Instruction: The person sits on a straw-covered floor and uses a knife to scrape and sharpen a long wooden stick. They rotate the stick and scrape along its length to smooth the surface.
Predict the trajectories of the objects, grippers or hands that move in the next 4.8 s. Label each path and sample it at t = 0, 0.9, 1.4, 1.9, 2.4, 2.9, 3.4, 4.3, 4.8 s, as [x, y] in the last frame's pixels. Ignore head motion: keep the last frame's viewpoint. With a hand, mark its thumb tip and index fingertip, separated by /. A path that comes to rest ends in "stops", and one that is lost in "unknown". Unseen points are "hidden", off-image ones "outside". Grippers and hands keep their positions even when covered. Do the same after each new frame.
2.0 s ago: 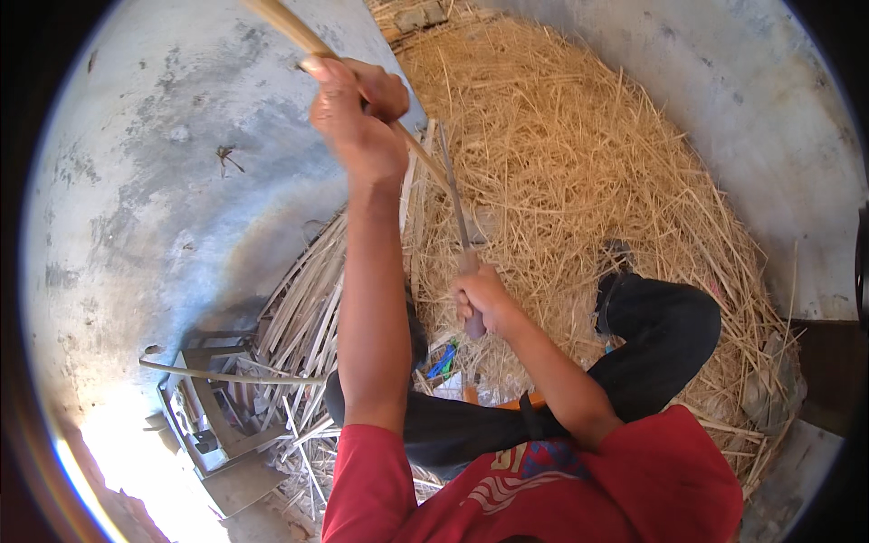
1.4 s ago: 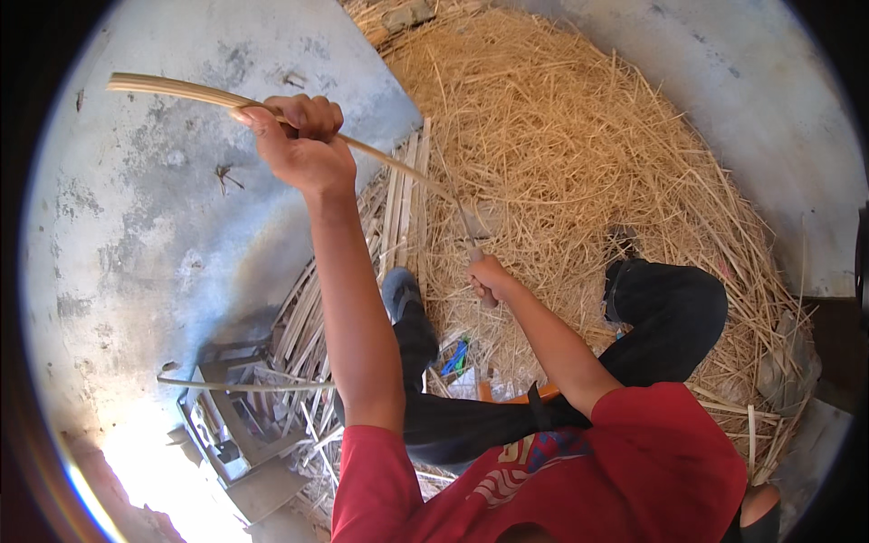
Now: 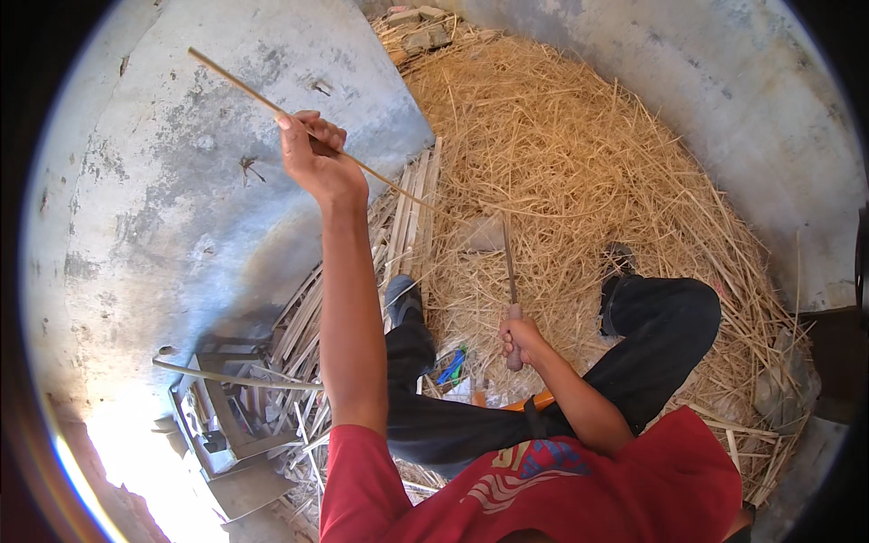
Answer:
long wooden stick: [333, 147] [383, 142] [390, 151] [386, 149] [372, 170] [399, 176] [399, 183] [401, 194] [421, 198]
machete with wooden handle: [512, 288] [439, 245] [451, 245] [495, 290] [419, 223] [454, 197] [399, 212] [496, 266] [508, 301]
left hand: [283, 120]/[313, 121] [337, 96]/[354, 90] [330, 95]/[346, 90] [321, 102]/[345, 107] [325, 130]/[344, 176] [297, 124]/[333, 179] [278, 118]/[310, 181] [352, 148]/[379, 175] [372, 150]/[381, 190]
right hand: [502, 327]/[507, 328] [428, 301]/[437, 298] [439, 292]/[449, 290] [496, 336]/[501, 336] [411, 311]/[418, 305] [444, 332]/[452, 322] [391, 336]/[400, 326] [451, 328]/[461, 329] [484, 336]/[485, 338]

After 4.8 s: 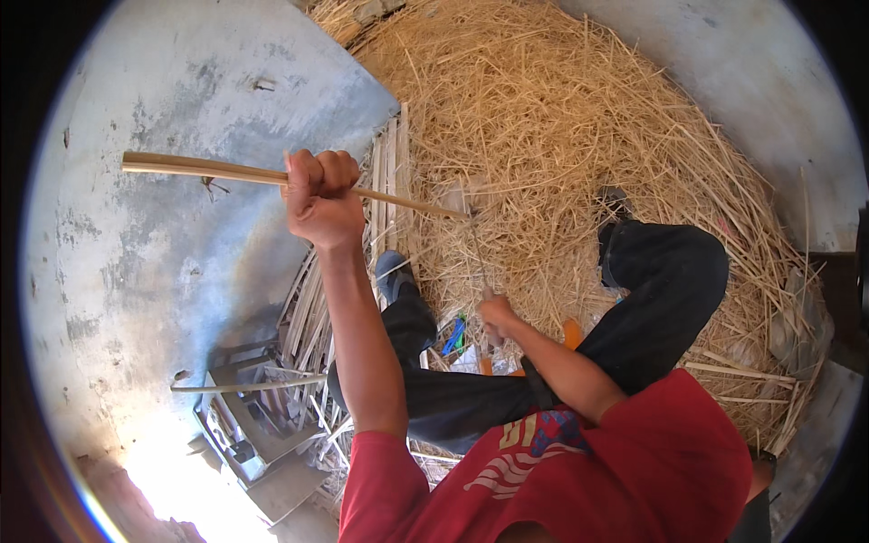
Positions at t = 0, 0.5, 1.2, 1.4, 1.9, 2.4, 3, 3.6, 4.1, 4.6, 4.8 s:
long wooden stick: [356, 191] [198, 248] [305, 268] [310, 265] [321, 274] [301, 303] [291, 369] [341, 387] [412, 363] [471, 307] [475, 303]
machete with wooden handle: [483, 276] [504, 294] [760, 198] [728, 260] [693, 286] [699, 266] stops
blue utility knife: hidden hidden hidden hidden [621, 319] [655, 300] [706, 267] [440, 325] [487, 294] [565, 258] [578, 254]
left hand: [291, 157]/[314, 194] [73, 342]/[90, 358] [199, 378]/[229, 378] [201, 367]/[231, 371] [204, 358]/[238, 366] [192, 401]/[231, 403] [236, 468]/[261, 462] [274, 489]/[293, 485] [352, 439]/[354, 429] [444, 391]/[450, 395] [443, 390]/[455, 396]
right hand: [477, 305]/[479, 307] [510, 302]/[511, 303] [730, 216]/[729, 224] [710, 270]/[709, 276] [654, 325]/[669, 321] [609, 312]/[619, 305] [688, 274]/[695, 272] [403, 327]/[400, 311] [472, 270]/[455, 269] [550, 220]/[537, 222] [572, 218]/[558, 220]

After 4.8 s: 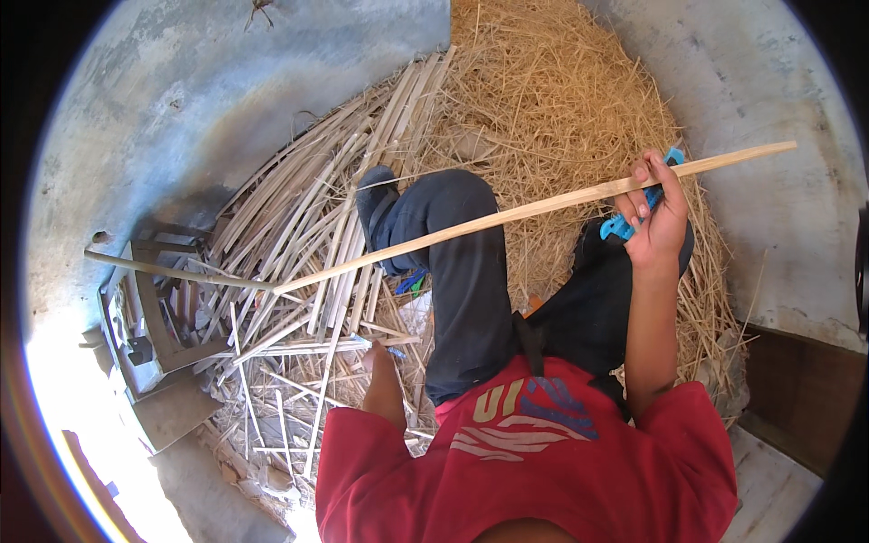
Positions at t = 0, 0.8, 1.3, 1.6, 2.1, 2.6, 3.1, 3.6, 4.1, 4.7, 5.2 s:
long wooden stick: [536, 208] [604, 146] [650, 106] [638, 116] [633, 119] [641, 124] [647, 126] [635, 125] [639, 126] [633, 130] [607, 135]
blue utility knife: [644, 194] [687, 150] [680, 108] [674, 121] [672, 126] [671, 131] [676, 133] [664, 130] stops
small digital watch: [377, 346] hidden hidden hidden hidden hidden hidden hidden hidden hidden [766, 243]
left hand: [371, 338]/[382, 348] [479, 411]/[472, 396] [494, 384]/[486, 380] [485, 380]/[476, 382] [454, 396]/[447, 381] [462, 391]/[454, 367] [480, 372]/[467, 367] [455, 385]/[446, 374] [510, 312]/[493, 325] [476, 357]/[462, 372] [432, 260]/[485, 283]
right hand: [660, 160]/[652, 156] [708, 118]/[700, 118] [692, 76]/[688, 79] [687, 91]/[684, 97] [687, 98]/[683, 102] [686, 103]/[684, 108] [690, 106]/[686, 112] [678, 102]/[675, 110] [683, 104]/[679, 107] [677, 105]/[673, 108] [674, 104]/[669, 109]

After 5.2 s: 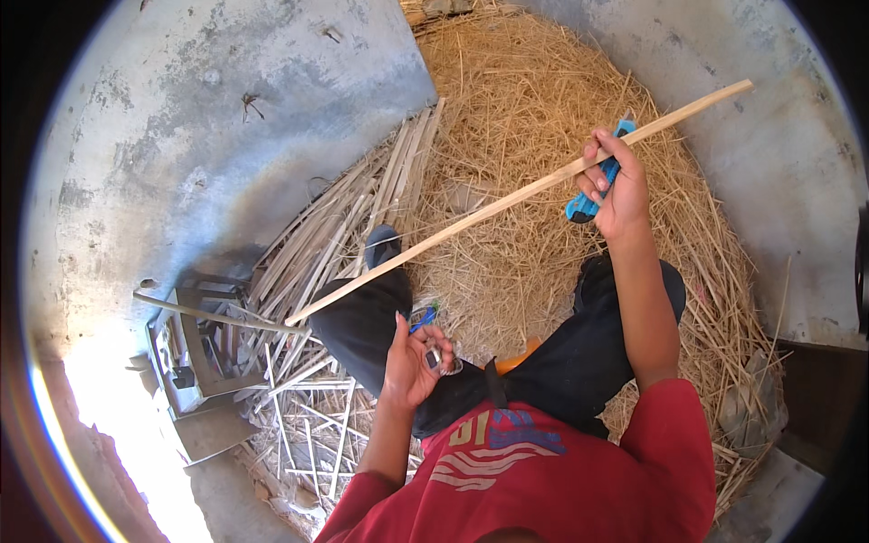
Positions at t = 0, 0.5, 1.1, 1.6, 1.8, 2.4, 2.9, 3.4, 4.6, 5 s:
long wooden stick: [530, 191] [529, 189] [544, 184] [540, 189] [542, 191] [553, 183] [550, 181] [563, 189] [555, 178] [516, 194]
blue utility knife: [603, 171] [604, 171] [601, 168] [591, 171] [590, 173] [592, 173] [595, 168] [606, 177] [598, 170] [585, 162]
small digital watch: [436, 358] [457, 344] [445, 425] hidden hidden hidden hidden hidden hidden hidden
left hand: [396, 317]/[439, 337] [405, 295]/[468, 322] [464, 416]/[451, 419] [400, 432]/[405, 435] [398, 415]/[404, 418] [387, 379]/[394, 384] [385, 391]/[372, 409] [506, 338]/[505, 339] [474, 327]/[464, 310] [487, 247]/[473, 236]
right hand: [605, 135]/[599, 143] [607, 132]/[602, 144] [603, 131]/[600, 140] [588, 136]/[586, 139] [586, 140]/[582, 143] [586, 137]/[583, 143] [590, 135]/[586, 142] [608, 143]/[604, 148] [597, 135]/[592, 148] [588, 123]/[576, 130]

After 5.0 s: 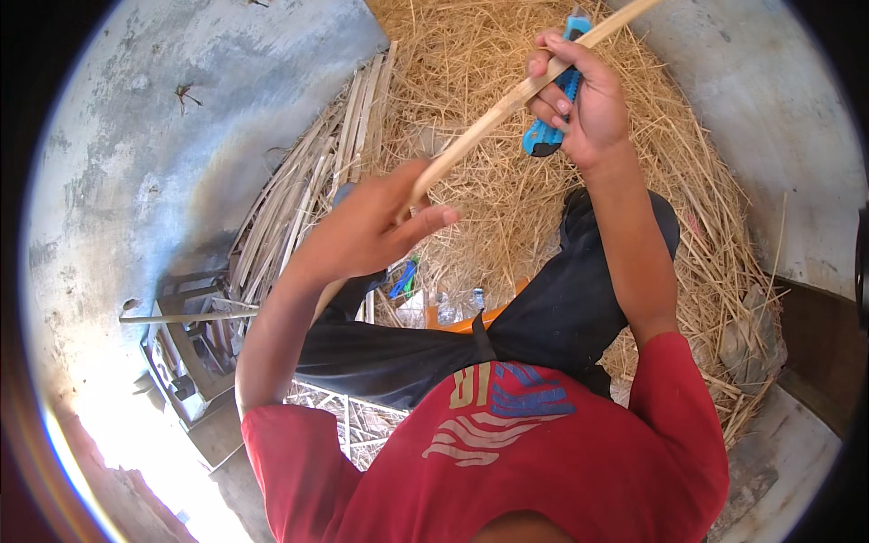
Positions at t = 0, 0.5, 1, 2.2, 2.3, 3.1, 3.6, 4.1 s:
long wooden stick: [475, 133] [318, 180] [293, 155] [291, 156] [287, 157] [289, 145] [306, 129] [316, 123]
blue utility knife: [559, 87] [479, 255] [472, 289] [508, 236] [556, 211] [592, 298] [590, 296] [581, 298]
left hand: [448, 201]/[431, 189] [314, 177]/[330, 202] [290, 177]/[310, 200] [289, 178]/[307, 199] [287, 179]/[305, 199] [287, 169]/[304, 190] [298, 163]/[315, 186] [308, 154]/[325, 176]
right hand: [559, 40]/[545, 49] [480, 266]/[483, 260] [480, 291]/[483, 290] [511, 257]/[506, 243] [554, 235]/[550, 219] [586, 291]/[588, 292] [581, 287]/[582, 291] [575, 285]/[578, 284]

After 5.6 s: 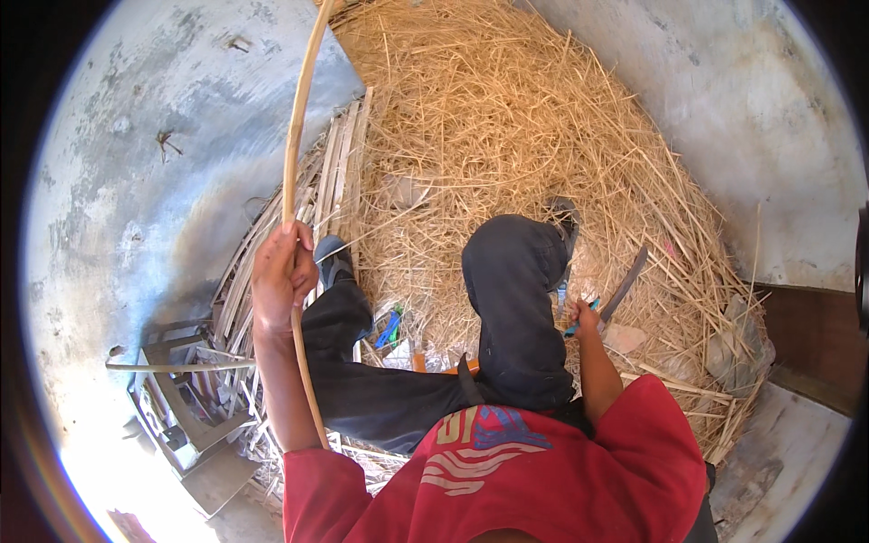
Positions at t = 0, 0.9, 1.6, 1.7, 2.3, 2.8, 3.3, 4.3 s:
long wooden stick: [289, 204] [263, 244] [338, 230] [356, 221] [386, 226] [380, 211] [348, 208] [385, 242]
blue utility knife: [582, 318] [591, 325] [383, 167] [396, 135] [426, 155] [516, 133] [391, 149] [428, 183]
left hand: [283, 222]/[305, 243] [255, 250]/[283, 272] [339, 261]/[356, 283] [356, 267]/[371, 287] [386, 243]/[405, 236] [380, 233]/[383, 210] [347, 230]/[351, 207] [388, 271]/[388, 241]
right hand: [580, 299]/[577, 304] [588, 304]/[584, 307] [353, 184]/[391, 168] [353, 160]/[384, 160] [402, 175]/[429, 174] [487, 150]/[511, 152] [393, 169]/[407, 155] [407, 202]/[458, 178]

